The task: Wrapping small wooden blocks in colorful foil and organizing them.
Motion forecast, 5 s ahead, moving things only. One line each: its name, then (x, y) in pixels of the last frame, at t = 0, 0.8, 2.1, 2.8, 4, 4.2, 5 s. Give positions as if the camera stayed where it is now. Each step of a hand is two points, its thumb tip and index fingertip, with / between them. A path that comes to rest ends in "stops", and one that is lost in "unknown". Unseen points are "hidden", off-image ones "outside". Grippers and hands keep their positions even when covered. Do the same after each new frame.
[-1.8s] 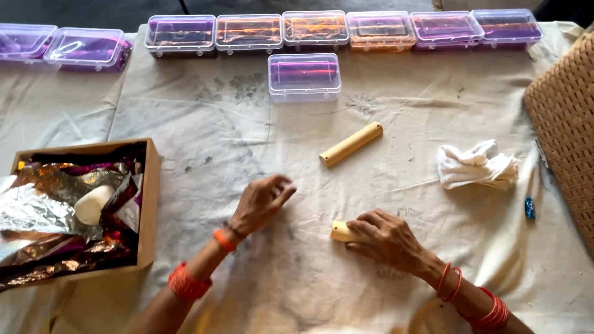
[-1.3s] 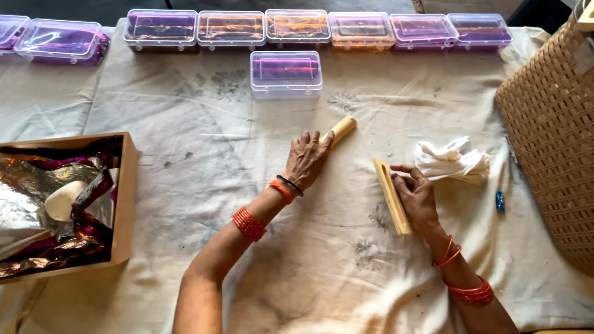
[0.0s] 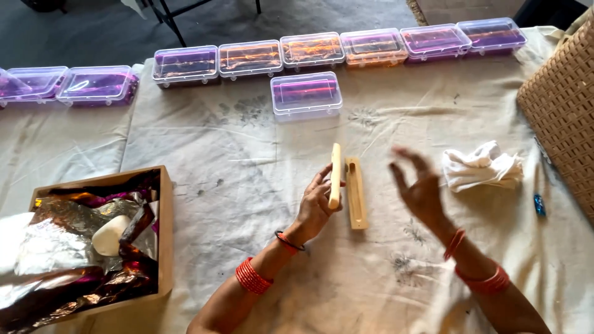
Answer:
grooved wooden block: (335, 176) (326, 176) (332, 175) (343, 182) (330, 197) (326, 183) (334, 199)
white cloth rag: (482, 168) (479, 160) (318, 195) (323, 185) (343, 159) (305, 222) (365, 172)
left hand: (327, 184)/(332, 165) (310, 170)/(331, 160) (321, 186)/(332, 160) (327, 182)/(341, 164) (326, 182)/(338, 169) (314, 176)/(328, 164) (333, 188)/(344, 177)
right hand: (391, 168)/(397, 150) (468, 168)/(490, 137) (334, 213)/(325, 198) (335, 195)/(328, 176) (350, 183)/(341, 168) (314, 245)/(298, 242) (376, 175)/(368, 152)

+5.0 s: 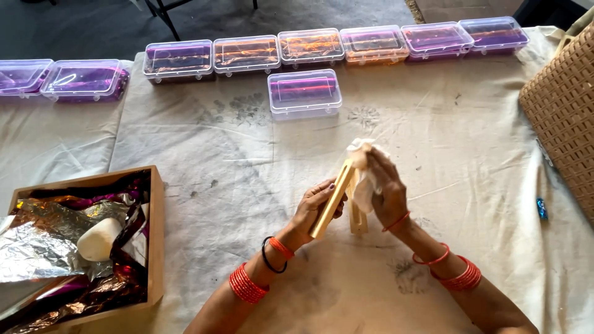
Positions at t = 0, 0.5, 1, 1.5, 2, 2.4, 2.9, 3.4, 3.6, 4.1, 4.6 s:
grooved wooden block: (332, 199) (337, 203) (347, 205) (352, 207) (337, 206) (321, 174) (331, 159) (328, 179) (347, 208) (333, 214) (328, 218)
white cloth rag: (365, 172) (350, 172) (361, 160) (366, 157) (355, 157) (315, 192) (323, 189) (320, 197) (354, 163) (346, 170) (334, 180)
left hand: (331, 187)/(343, 176) (326, 185)/(348, 188) (321, 185)/(356, 186) (316, 181)/(357, 181) (308, 177)/(351, 178) (299, 175)/(326, 163) (308, 189)/(324, 157) (320, 186)/(323, 160) (338, 195)/(345, 177) (329, 188)/(340, 176) (316, 186)/(337, 186)
right hand: (375, 175)/(368, 151) (355, 190)/(350, 167) (356, 186)/(365, 157) (348, 188)/(358, 162) (351, 184)/(346, 164) (311, 226)/(298, 217) (330, 205)/(317, 195) (342, 208)/(330, 186) (360, 189)/(360, 156) (344, 193)/(338, 171) (344, 197)/(323, 184)

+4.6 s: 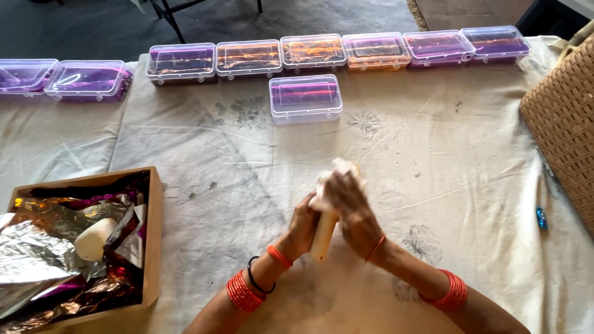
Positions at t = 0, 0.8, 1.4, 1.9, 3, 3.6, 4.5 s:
grooved wooden block: (327, 224) (320, 200) (318, 226) (313, 224) (303, 205) (319, 239) (311, 206)
white cloth rag: (332, 186) (313, 223) (313, 213) (309, 221) (306, 240) (334, 198) (319, 226)
left hand: (315, 191)/(336, 192) (308, 181)/(326, 174) (311, 183)/(331, 175) (302, 180)/(321, 173) (292, 168)/(309, 161) (327, 195)/(340, 194) (304, 175)/(313, 173)
right hand: (342, 203)/(322, 189) (325, 236)/(306, 223) (325, 228)/(308, 214) (329, 234)/(307, 215) (313, 248)/(294, 240) (346, 211)/(330, 185) (313, 248)/(302, 237)

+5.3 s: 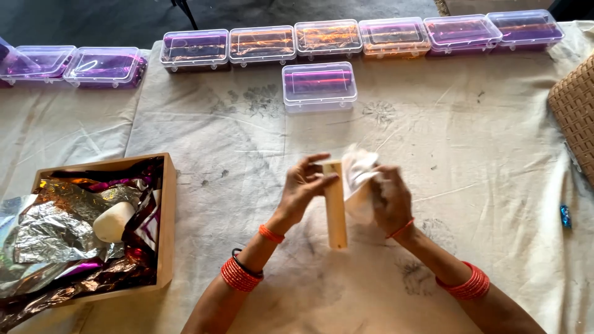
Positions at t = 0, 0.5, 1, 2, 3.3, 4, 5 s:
grooved wooden block: (335, 205) (346, 204) (367, 234) (342, 179) (322, 191) (326, 192) (340, 220)
white cloth rag: (359, 173) (312, 219) (371, 169) (327, 198) (324, 210) (320, 214) (357, 165)
left hand: (333, 177)/(329, 157) (330, 177)/(338, 174) (374, 232)/(376, 194) (303, 172)/(349, 172) (317, 182)/(335, 175) (320, 185)/(337, 185) (340, 192)/(356, 209)
right hand: (369, 186)/(365, 176) (325, 234)/(325, 225) (384, 184)/(400, 168) (342, 201)/(339, 210) (323, 245)/(313, 236) (333, 249)/(313, 245) (355, 189)/(351, 164)

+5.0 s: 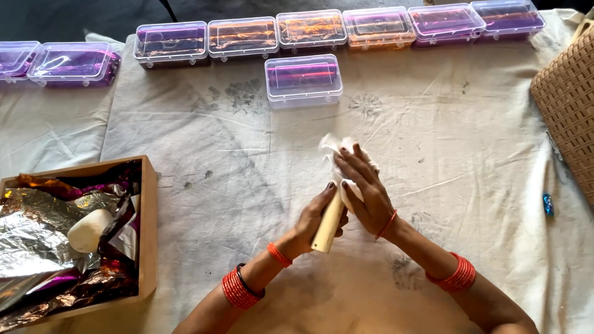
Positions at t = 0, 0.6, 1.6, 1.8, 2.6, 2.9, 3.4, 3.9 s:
grooved wooden block: (330, 215) (334, 215) (337, 218) (333, 217) (319, 200) (317, 197) (313, 193) (315, 207)
white cloth rag: (345, 160) (351, 157) (332, 171) (330, 172) (327, 205) (327, 211) (321, 218) (330, 179)
left hand: (329, 187)/(346, 203) (328, 190)/(348, 198) (335, 192)/(348, 200) (329, 188)/(347, 198) (319, 182)/(334, 173) (318, 180)/(331, 172) (312, 174)/(324, 168) (317, 177)/(333, 179)
right hand: (343, 184)/(339, 158) (351, 176)/(350, 154) (344, 194)/(343, 170) (340, 197)/(340, 172) (339, 204)/(329, 197) (325, 215)/(319, 206) (327, 219)/(311, 215) (343, 190)/(333, 168)

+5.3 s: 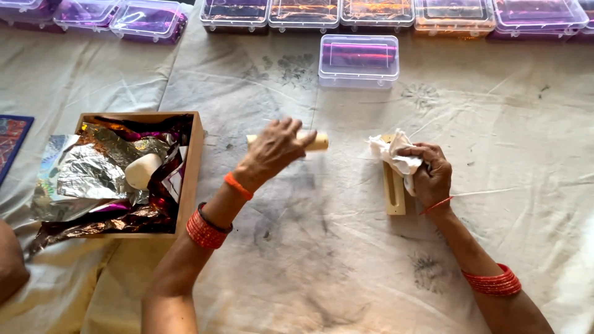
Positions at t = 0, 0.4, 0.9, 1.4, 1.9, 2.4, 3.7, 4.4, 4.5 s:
grooved wooden block: (288, 142) (323, 169) (332, 180) (338, 185) (339, 192) (337, 196) (336, 200) (337, 214) (333, 201)
white cloth rag: (397, 155) (391, 157) (386, 160) (346, 205) (361, 172) (358, 183) (369, 170) (364, 161) (354, 179)
left hand: (303, 153)/(313, 129) (316, 146)/(337, 160) (328, 157)/(345, 169) (334, 164)/(350, 172) (340, 170)/(350, 181) (341, 171)/(349, 183) (340, 174)/(350, 182) (342, 187)/(354, 184) (325, 183)/(334, 171)
right hand: (417, 163)/(402, 152) (417, 163)/(404, 155) (397, 172)/(398, 164) (348, 224)/(338, 217) (377, 182)/(362, 168) (363, 194)/(352, 180) (373, 185)/(371, 164) (356, 198)/(361, 167) (337, 219)/(334, 191)

